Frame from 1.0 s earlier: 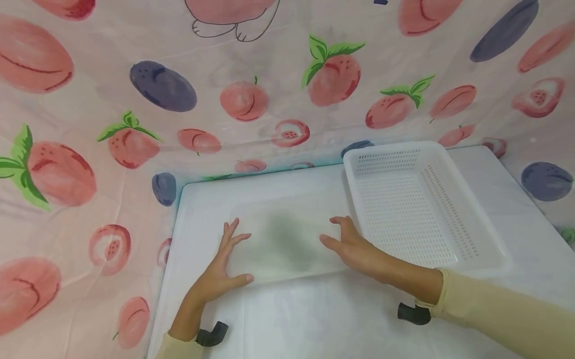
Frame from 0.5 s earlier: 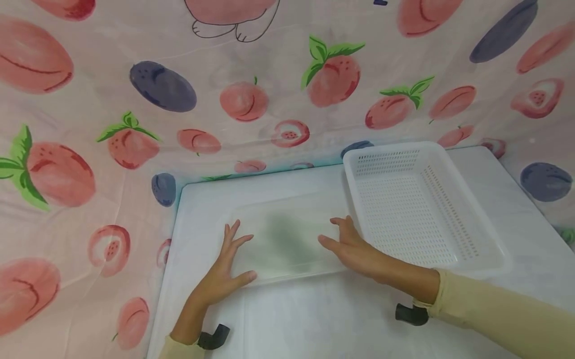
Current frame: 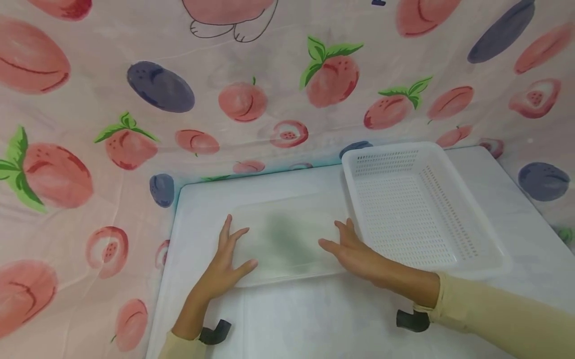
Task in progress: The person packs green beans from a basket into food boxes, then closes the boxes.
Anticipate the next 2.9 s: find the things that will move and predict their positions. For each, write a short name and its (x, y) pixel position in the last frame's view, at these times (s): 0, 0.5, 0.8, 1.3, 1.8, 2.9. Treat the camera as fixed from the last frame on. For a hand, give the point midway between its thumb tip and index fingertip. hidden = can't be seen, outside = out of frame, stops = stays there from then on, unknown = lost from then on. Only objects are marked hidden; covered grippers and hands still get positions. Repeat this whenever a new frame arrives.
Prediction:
left hand: (254, 244) (255, 241) (255, 239) (256, 240) (260, 243) (273, 252)
right hand: (329, 232) (330, 229) (329, 231) (325, 231) (315, 223) unknown

